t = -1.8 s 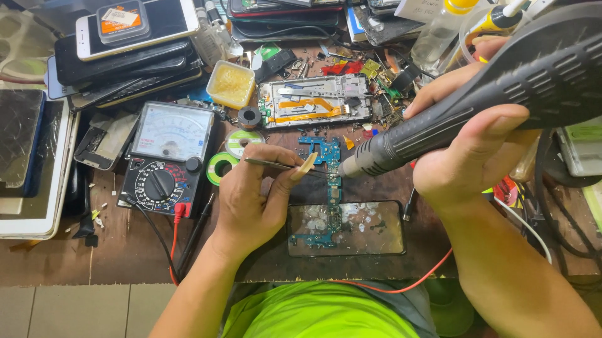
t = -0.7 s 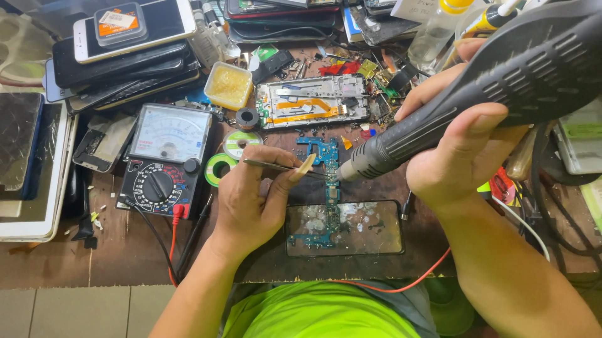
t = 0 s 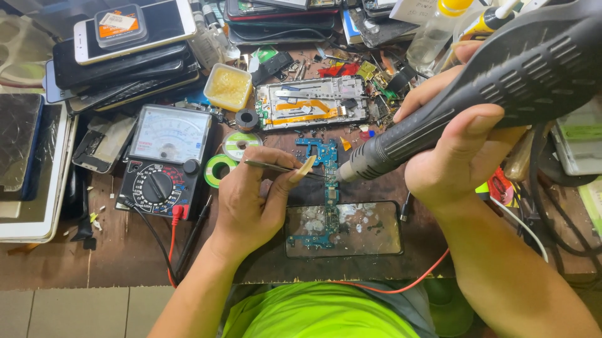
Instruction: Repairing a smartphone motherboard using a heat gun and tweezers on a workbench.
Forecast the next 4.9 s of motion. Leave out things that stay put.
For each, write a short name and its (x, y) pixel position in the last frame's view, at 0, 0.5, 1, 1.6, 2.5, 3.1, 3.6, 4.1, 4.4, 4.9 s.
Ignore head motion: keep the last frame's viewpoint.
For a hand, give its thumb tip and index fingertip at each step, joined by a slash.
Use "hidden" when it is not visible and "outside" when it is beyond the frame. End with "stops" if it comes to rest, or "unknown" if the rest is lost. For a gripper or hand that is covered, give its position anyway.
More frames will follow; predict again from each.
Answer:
black heat gun: (481, 100) (469, 102) (462, 97) (487, 99) (496, 93) (494, 90) (495, 95) (486, 97) (479, 94) (487, 92)
right hand: (494, 110)/(431, 99) (513, 113)/(420, 121) (499, 107)/(460, 74) (512, 110)/(425, 119) (525, 105)/(426, 115) (526, 100)/(436, 106) (526, 106)/(441, 112) (507, 112)/(416, 127) (516, 102)/(423, 124) (529, 98)/(431, 118)

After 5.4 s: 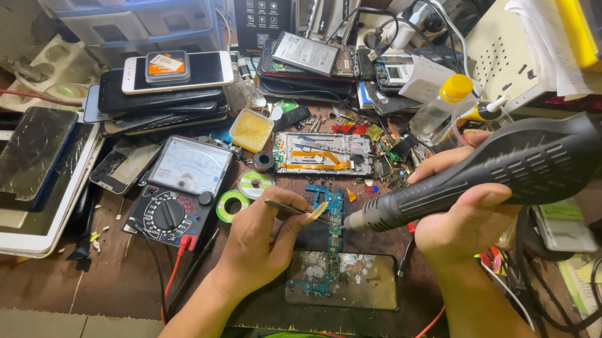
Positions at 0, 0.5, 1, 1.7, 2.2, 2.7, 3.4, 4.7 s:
right hand: (505, 189)/(434, 184) (521, 187)/(430, 185) (499, 190)/(433, 176) (499, 191)/(451, 157) (496, 193)/(452, 159) (498, 194)/(446, 166) (496, 198)/(474, 151) (498, 196)/(468, 154)

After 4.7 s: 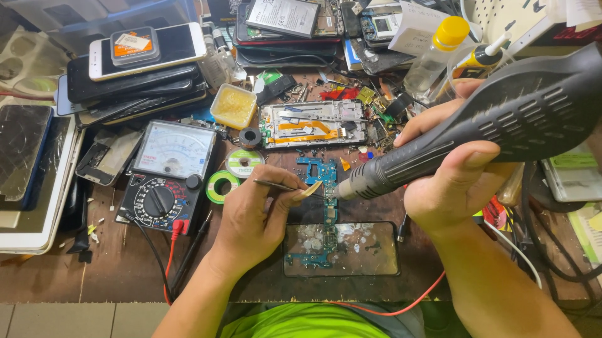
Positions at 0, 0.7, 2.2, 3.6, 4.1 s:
black heat gun: (473, 130) (473, 129) (488, 126) (483, 127) (482, 127)
metal tweezers: (292, 189) (291, 189) (260, 176) (250, 169) (243, 168)
left hand: (294, 189)/(293, 185) (294, 189)/(292, 184) (264, 175)/(260, 177) (254, 169)/(245, 167) (248, 167)/(240, 165)
right hand: (489, 147)/(460, 104) (487, 150)/(450, 107) (511, 146)/(478, 99) (510, 147)/(454, 110) (509, 147)/(448, 115)

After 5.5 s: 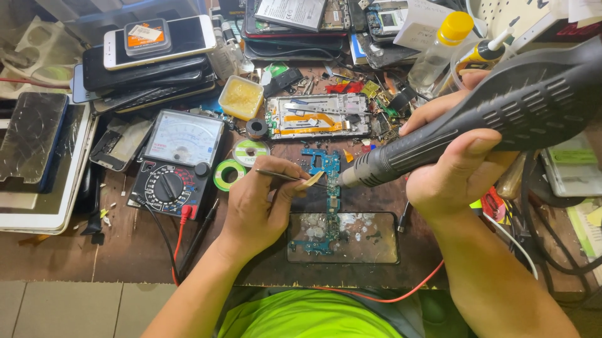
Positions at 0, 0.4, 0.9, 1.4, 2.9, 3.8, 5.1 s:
metal tweezers: (293, 178) (294, 177) (295, 177) (295, 176) (292, 175) (255, 158) (254, 157)
left hand: (294, 179)/(293, 176) (295, 177)/(292, 173) (292, 175)/(293, 172) (295, 177)/(292, 173) (293, 176)/(291, 174) (259, 157)/(252, 156) (258, 157)/(252, 155)
right hand: (490, 134)/(465, 93) (492, 135)/(449, 104) (489, 133)/(458, 99) (488, 137)/(455, 100) (496, 132)/(433, 124) (505, 134)/(455, 106) (499, 134)/(445, 114)

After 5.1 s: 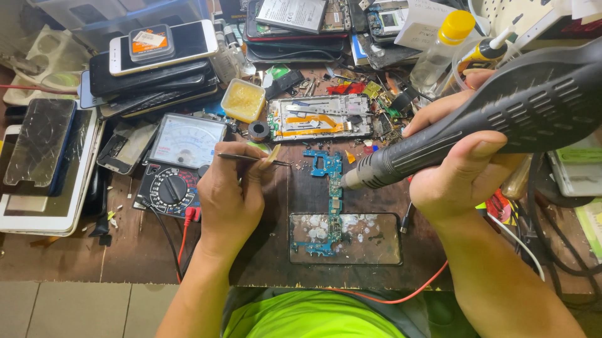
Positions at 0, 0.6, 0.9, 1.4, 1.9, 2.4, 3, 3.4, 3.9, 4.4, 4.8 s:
metal tweezers: (255, 160) (269, 172) (288, 181) (292, 179) stops
left hand: (259, 159)/(253, 157) (278, 171)/(270, 167) (293, 182)/(288, 178) (295, 180)/(291, 177) stops
right hand: (495, 135)/(444, 115) (490, 137)/(457, 103) (486, 140)/(447, 110) (481, 137)/(435, 122) (480, 142)/(443, 112) (476, 143)/(463, 106) (478, 140)/(450, 110) (479, 140)/(450, 111) (478, 142)/(457, 111) (478, 142)/(440, 117) (482, 139)/(443, 115)

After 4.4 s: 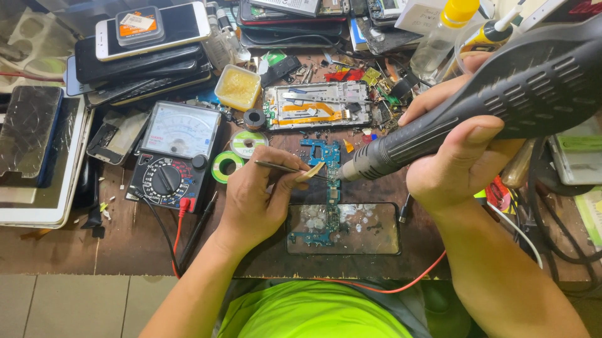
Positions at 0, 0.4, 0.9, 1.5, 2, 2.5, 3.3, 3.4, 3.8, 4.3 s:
metal tweezers: (293, 170) (292, 170) (292, 170) (290, 169) (249, 152) (246, 150) (247, 150) (247, 149) (248, 155) (282, 168)
left hand: (294, 170)/(293, 167) (296, 170)/(293, 166) (296, 171)/(293, 167) (292, 169)/(289, 168) (255, 150)/(245, 150) (252, 148)/(243, 149) (254, 148)/(244, 147) (254, 148)/(243, 147) (258, 152)/(246, 153) (292, 170)/(286, 166)
right hand: (488, 126)/(445, 102) (492, 122)/(448, 99) (490, 123)/(447, 98) (494, 122)/(448, 98) (502, 120)/(458, 93) (499, 120)/(452, 97) (499, 118)/(436, 114) (501, 116)/(430, 123) (500, 117)/(435, 115) (488, 120)/(436, 108)

